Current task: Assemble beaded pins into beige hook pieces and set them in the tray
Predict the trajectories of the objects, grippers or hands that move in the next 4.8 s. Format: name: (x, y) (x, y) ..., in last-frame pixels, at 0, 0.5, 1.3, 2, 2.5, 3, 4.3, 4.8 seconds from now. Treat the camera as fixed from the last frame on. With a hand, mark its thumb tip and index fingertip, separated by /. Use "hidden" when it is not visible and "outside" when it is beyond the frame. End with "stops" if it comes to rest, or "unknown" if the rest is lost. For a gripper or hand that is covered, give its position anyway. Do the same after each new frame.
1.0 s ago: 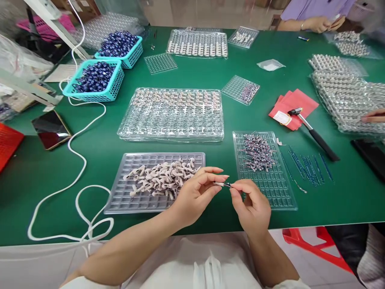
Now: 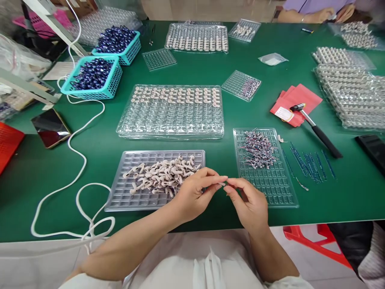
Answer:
left hand: (217, 185)/(229, 179) (220, 185)/(222, 180) (221, 188)/(224, 185) (221, 189)/(226, 187) (222, 191)/(226, 189) (221, 190)/(226, 188) (184, 101)/(178, 102) (185, 101)/(179, 101)
right hand: (228, 188)/(226, 183) (228, 191)/(229, 183) (229, 193)/(227, 186) (230, 194)/(227, 190) (230, 195)/(227, 191) (229, 194)/(226, 189) (237, 189)/(232, 183) (238, 188)/(232, 184)

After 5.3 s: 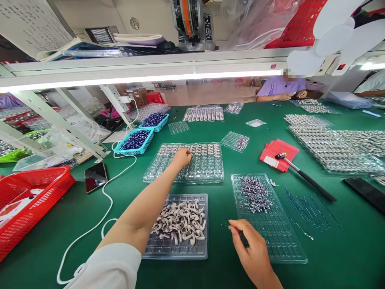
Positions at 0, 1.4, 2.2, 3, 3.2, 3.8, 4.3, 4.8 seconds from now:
beige hook piece: hidden hidden hidden (218, 230) (217, 230) (215, 231) (214, 229) (210, 224)
left hand: (193, 154)/(189, 154) (233, 234)/(230, 242) (224, 224)/(220, 236) (231, 237)/(231, 231) (227, 232)/(228, 233) (226, 231)/(226, 239) (226, 230)/(227, 234) (224, 226)/(220, 233)
right hand: (235, 230)/(230, 225) (257, 211)/(255, 214) (260, 212)/(256, 213) (238, 235)/(234, 235) (234, 233)/(230, 233) (257, 230)/(251, 223) (232, 237)/(227, 233) (231, 235)/(225, 232)

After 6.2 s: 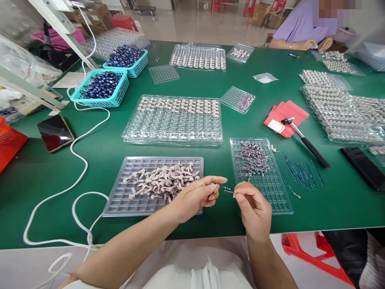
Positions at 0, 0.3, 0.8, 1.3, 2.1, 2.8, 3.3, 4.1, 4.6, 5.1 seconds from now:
beige hook piece: (217, 186) (221, 188) (224, 189) (223, 191) (221, 187) (220, 186) (220, 188) (221, 189) (223, 189) (223, 191)
beaded wire pin: (229, 192) (232, 189) (223, 202) (228, 195) (231, 191) (230, 190) (230, 189) (229, 190) (227, 190) hidden
left hand: (219, 185)/(226, 182) (224, 191)/(229, 188) (224, 190)/(228, 186) (225, 190)/(223, 189) (227, 193)/(225, 186) (227, 194)/(223, 185) (225, 194)/(224, 187) (224, 194)/(227, 187) stops
right hand: (238, 195)/(236, 195) (239, 194)/(239, 193) (231, 205)/(229, 202) (235, 200)/(234, 197) (238, 197)/(238, 195) (236, 197)/(235, 195) (237, 195)/(236, 195) (233, 195)/(232, 194) (231, 196)/(227, 192) (230, 196)/(225, 191)

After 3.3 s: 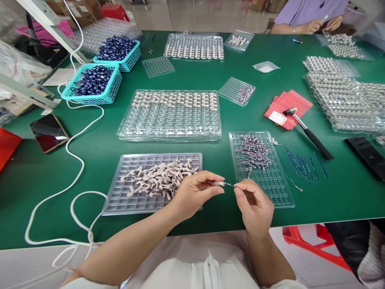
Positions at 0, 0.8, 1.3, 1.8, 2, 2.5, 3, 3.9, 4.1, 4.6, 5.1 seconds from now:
beige hook piece: (219, 184) (220, 185) (222, 185) (222, 187) (223, 185) (225, 187) (226, 189) (227, 185) (226, 185) (223, 190) hidden
left hand: (224, 190)/(223, 182) (223, 190)/(226, 183) (221, 189)/(226, 182) (221, 190)/(227, 183) (223, 191)/(226, 183) (223, 190)/(225, 188) (223, 191)/(227, 190) (225, 197)/(226, 183) (222, 190)/(222, 185) (222, 197)/(222, 187) (144, 178)/(147, 167)
right hand: (237, 190)/(235, 190) (233, 191)/(232, 190) (230, 191)/(226, 187) (229, 191)/(224, 187) (231, 189)/(226, 185) (231, 194)/(230, 189) (231, 195)/(229, 189) (233, 190)/(233, 190) (232, 189)/(232, 191) (229, 194)/(229, 196) (232, 197)/(229, 187)

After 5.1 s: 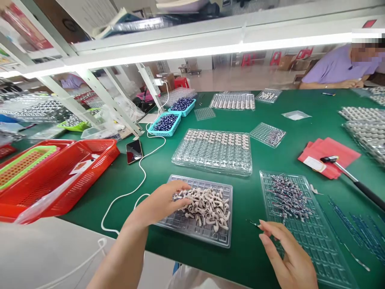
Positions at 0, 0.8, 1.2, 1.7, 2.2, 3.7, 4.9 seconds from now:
beaded wire pin: hidden hidden hidden (288, 246) (256, 233) (253, 225) (258, 227)
left hand: (191, 196)/(191, 188) (213, 142)/(209, 143) (226, 148)/(221, 149) (258, 225)/(257, 241) (258, 240)/(253, 223) (250, 221)/(249, 228) (249, 221)/(249, 228)
right hand: (264, 238)/(261, 226) (301, 247)/(295, 238) (316, 241)/(309, 235) (297, 247)/(294, 251) (269, 240)/(264, 239) (259, 234)/(255, 227) (267, 232)/(265, 231)

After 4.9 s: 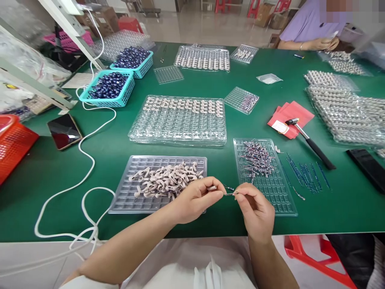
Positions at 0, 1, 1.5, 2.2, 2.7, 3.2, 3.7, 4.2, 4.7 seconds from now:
beaded wire pin: (230, 194) (231, 192) (228, 190) (225, 190) (225, 188) (227, 187) stops
left hand: (222, 191)/(223, 196) (227, 194)/(220, 190) (226, 194)/(216, 189) (221, 192)/(215, 189) (221, 190)/(214, 188) (222, 190)/(214, 187) (227, 195)/(216, 190) stops
right hand: (239, 196)/(237, 196) (238, 197)/(237, 194) (234, 196)/(233, 193) (229, 196)/(227, 192) (230, 194)/(229, 191) (234, 193)/(232, 189) stops

